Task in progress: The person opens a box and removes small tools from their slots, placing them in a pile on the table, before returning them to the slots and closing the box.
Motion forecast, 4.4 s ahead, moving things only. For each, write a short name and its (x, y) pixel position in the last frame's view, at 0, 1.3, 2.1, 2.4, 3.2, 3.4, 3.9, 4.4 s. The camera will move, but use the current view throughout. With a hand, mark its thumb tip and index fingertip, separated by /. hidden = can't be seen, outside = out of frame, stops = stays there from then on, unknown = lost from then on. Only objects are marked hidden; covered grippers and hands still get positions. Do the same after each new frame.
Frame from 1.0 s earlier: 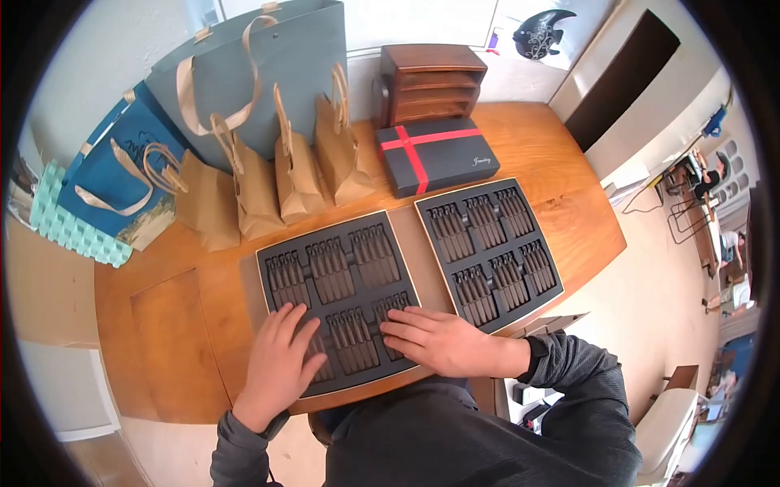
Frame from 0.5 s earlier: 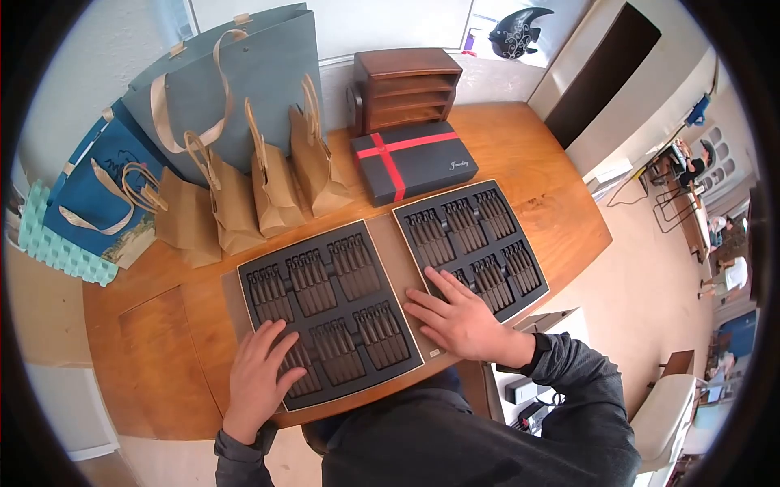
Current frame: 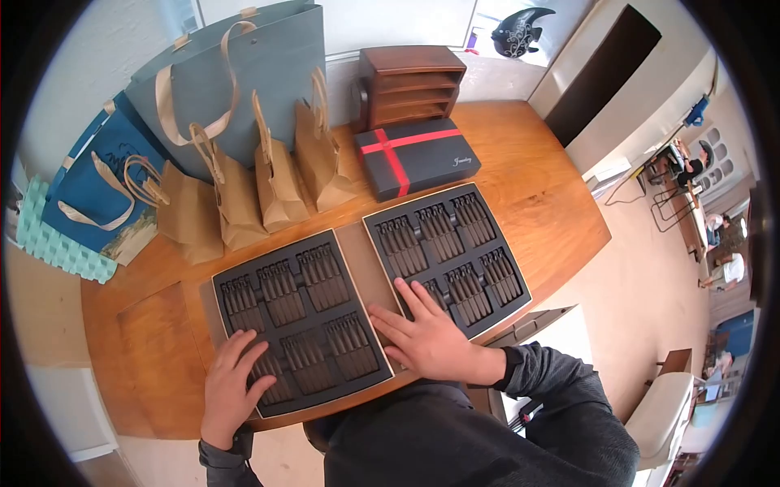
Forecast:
left hand: (272, 381)/(263, 348) (304, 360)/(288, 314) (294, 359)/(278, 322) (218, 387)/(206, 374) (214, 392)/(222, 387) (198, 402)/(205, 393) (170, 418)/(203, 420) (191, 429)/(215, 408)
right hand: (388, 351)/(376, 319) (445, 274)/(434, 228) (460, 305)/(437, 263) (497, 249)/(494, 225) (509, 248)/(502, 237) (509, 248)/(501, 237) (503, 253)/(495, 240) (500, 255)/(494, 241)

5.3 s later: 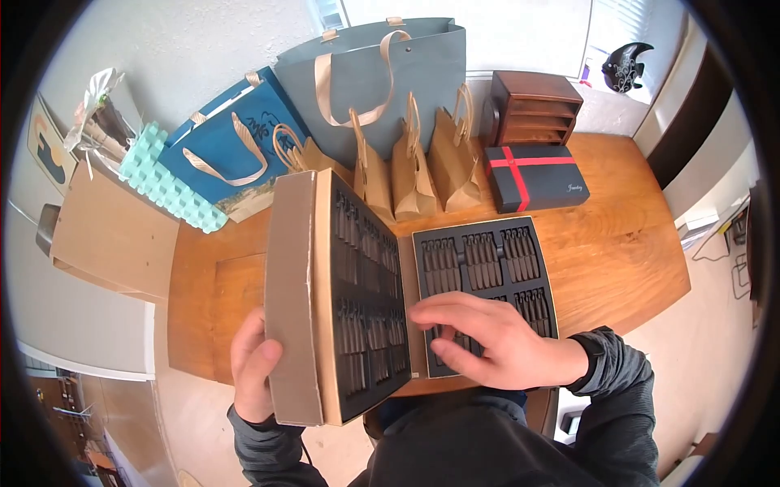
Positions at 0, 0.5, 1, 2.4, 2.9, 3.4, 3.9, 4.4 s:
brown hinged box with black slotted trays: (402, 302) (391, 301) (405, 298) (470, 296) (467, 295) (462, 296) (433, 300) (432, 301)
left hand: (265, 336)/(294, 316) (247, 324)/(297, 302) (344, 356)/(350, 312) (407, 324)/(394, 284) (403, 324)/(392, 284) unknown
right hand: (439, 347)/(421, 316) (404, 357)/(375, 311) (429, 333)/(416, 265) (542, 292)/(538, 283) (544, 290)/(544, 271) (532, 294)/(532, 277) (506, 303)/(500, 288) (507, 304)/(502, 293)

